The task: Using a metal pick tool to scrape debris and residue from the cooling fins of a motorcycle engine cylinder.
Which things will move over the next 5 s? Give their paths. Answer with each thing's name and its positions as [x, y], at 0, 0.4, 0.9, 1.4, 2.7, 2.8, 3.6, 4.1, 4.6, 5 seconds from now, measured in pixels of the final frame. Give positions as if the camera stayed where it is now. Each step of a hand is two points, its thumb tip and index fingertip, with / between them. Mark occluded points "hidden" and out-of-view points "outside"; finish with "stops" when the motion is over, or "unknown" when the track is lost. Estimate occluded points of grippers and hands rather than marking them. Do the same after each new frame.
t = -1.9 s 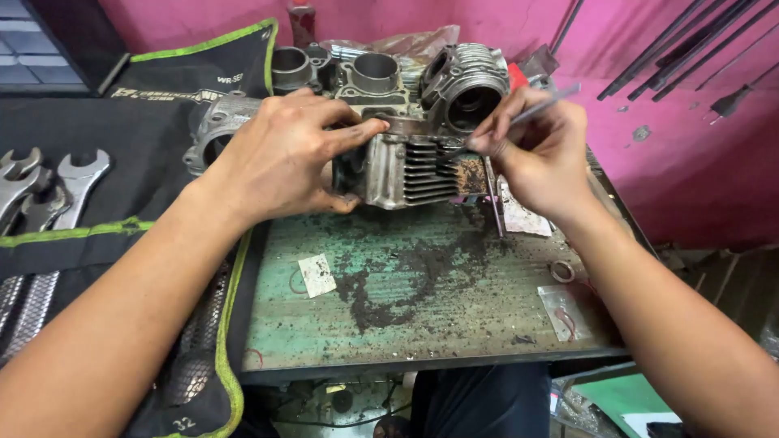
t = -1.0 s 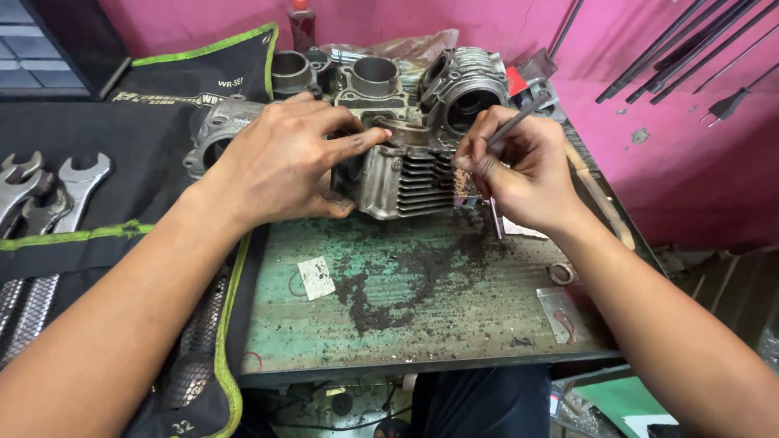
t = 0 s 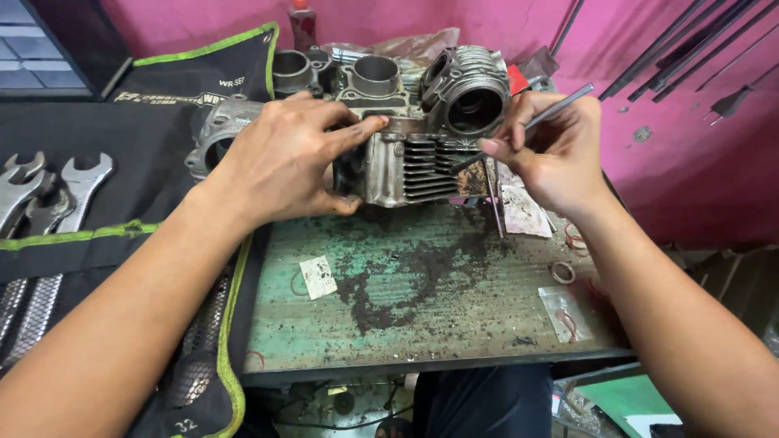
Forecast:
thin metal pick tool: [520, 129] [525, 128] [522, 131] [506, 141] [541, 124] [533, 129] [527, 124] [520, 129] stops
left hand: [352, 208]/[381, 115] [355, 208]/[366, 104] [354, 208]/[368, 103] [355, 206]/[366, 102] [355, 207]/[366, 106] [355, 207]/[365, 104] [356, 208]/[368, 106] stops
right hand: [476, 139]/[520, 152] [487, 144]/[526, 151] [494, 143]/[528, 149] [489, 150]/[507, 160] [498, 138]/[519, 152] [492, 139]/[515, 155] [480, 133]/[515, 144] [472, 141]/[513, 152] [503, 140]/[507, 156] [472, 141]/[510, 149]

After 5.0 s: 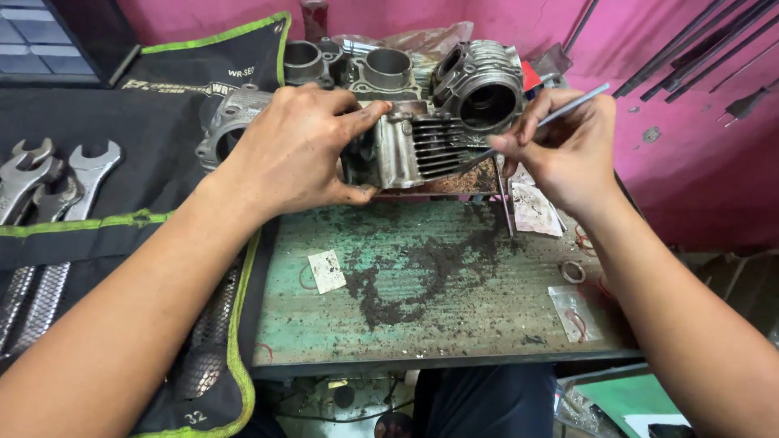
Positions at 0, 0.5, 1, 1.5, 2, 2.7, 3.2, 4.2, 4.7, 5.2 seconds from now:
thin metal pick tool: [533, 127] [542, 150] [550, 130] [541, 141] [541, 137] [513, 146] [528, 140] [526, 125] [497, 154] [516, 184]
right hand: [487, 137]/[526, 145] [482, 157]/[508, 162] [497, 151]/[518, 147] [545, 156]/[530, 171] [483, 147]/[514, 163] [470, 157]/[498, 164] [479, 150]/[516, 165] [480, 138]/[513, 137] [460, 179]/[472, 189] [483, 179]/[486, 204]

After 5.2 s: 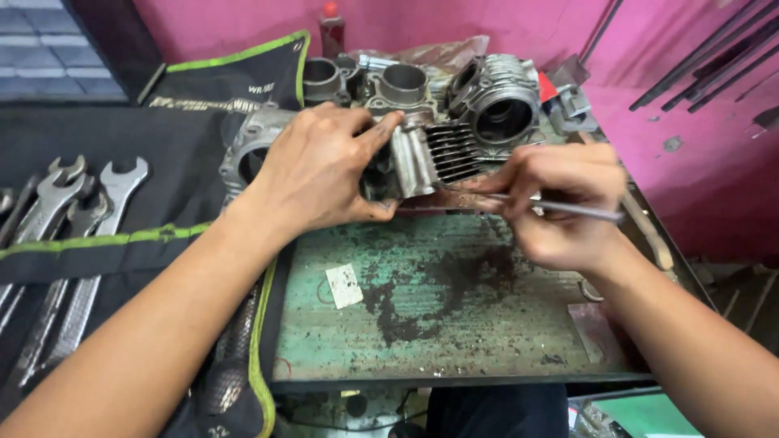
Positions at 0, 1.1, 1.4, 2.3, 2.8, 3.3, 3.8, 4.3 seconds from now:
finned motorcycle engine cylinder: [416, 158] [427, 162] [428, 165] [418, 157] [428, 172] [432, 177] [426, 172] [425, 177]
thin metal pick tool: [536, 203] [535, 197] [546, 145] [552, 143] [571, 136] [560, 151] [561, 129] [555, 126]
left hand: [392, 216]/[394, 110] [405, 225]/[406, 119] [400, 227]/[406, 121] [393, 218]/[392, 113] [393, 217]/[410, 128] [391, 225]/[416, 132] [388, 223]/[407, 127] [386, 226]/[406, 130]
right hand: [502, 198]/[505, 223] [475, 183]/[510, 223] [494, 147]/[526, 161] [502, 142]/[524, 158] [517, 140]/[544, 148] [505, 176]/[535, 166] [507, 140]/[552, 138] [505, 131]/[549, 132]

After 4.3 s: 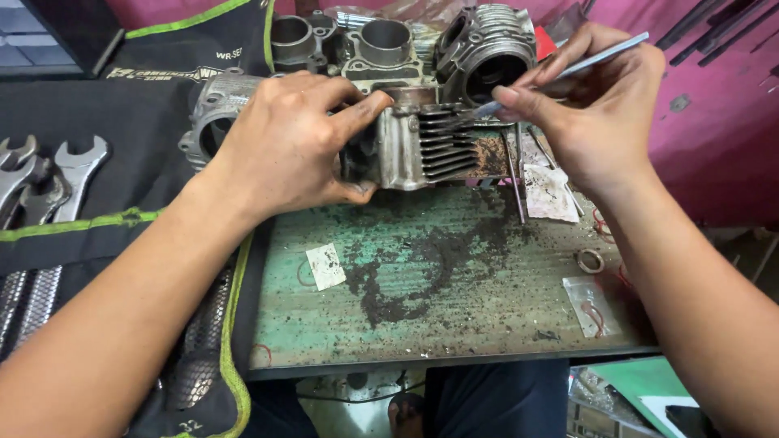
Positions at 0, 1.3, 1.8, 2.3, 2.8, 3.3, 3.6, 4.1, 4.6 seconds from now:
thin metal pick tool: [548, 80] [549, 106] [538, 105] [554, 105] [539, 120] [554, 95] [552, 90] [543, 101] [536, 98]
right hand: [492, 89]/[540, 88] [488, 115]/[537, 113] [489, 114]/[529, 114] [497, 98]/[542, 117] [480, 124]/[524, 135] [506, 98]/[550, 106] [529, 93]/[565, 90] [509, 108]/[540, 107] [504, 100]/[542, 97]

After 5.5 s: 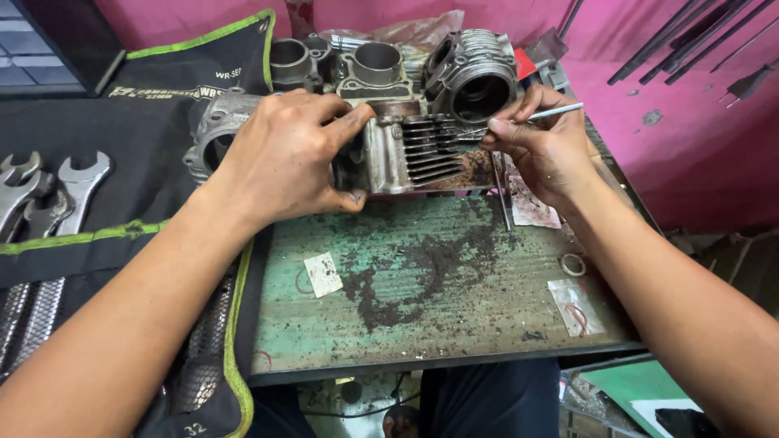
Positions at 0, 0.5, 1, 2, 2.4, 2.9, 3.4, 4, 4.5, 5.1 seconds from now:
thin metal pick tool: [517, 120] [532, 117] [523, 122] [527, 119] [514, 122] [526, 126] [531, 127] [537, 119] [527, 124] [531, 123]
right hand: [491, 125]/[522, 122] [502, 120]/[533, 124] [492, 125]/[524, 125] [496, 120]/[528, 120] [496, 124]/[524, 123] [492, 131]/[530, 135] [501, 136]/[532, 141] [497, 125]/[537, 130] [489, 127]/[531, 133] [490, 131]/[531, 133]

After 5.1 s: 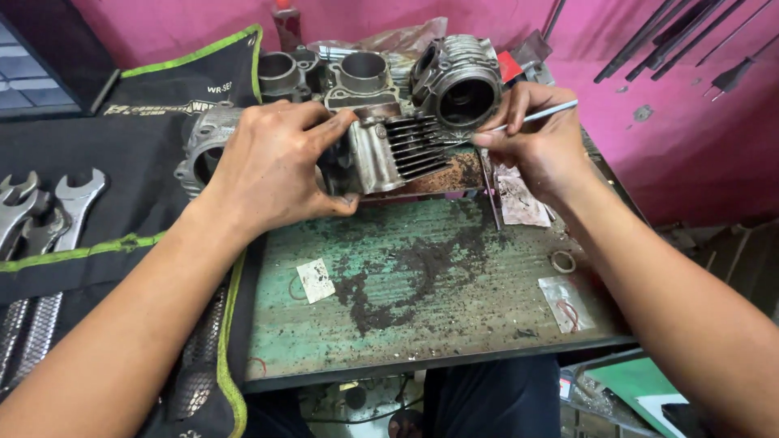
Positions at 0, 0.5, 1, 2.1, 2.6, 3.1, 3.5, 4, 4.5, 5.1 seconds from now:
thin metal pick tool: [511, 124] [497, 124] [487, 138] [472, 143] [507, 130] [529, 114] [473, 146] [501, 134] [492, 137] [511, 136]
right hand: [472, 134]/[512, 133] [473, 129]/[506, 133] [453, 147]/[497, 148] [437, 156]/[478, 150] [463, 142]/[504, 142] [504, 119]/[523, 129] [435, 160]/[476, 154] [464, 148]/[505, 145] [454, 148]/[494, 151] [473, 145]/[518, 148]

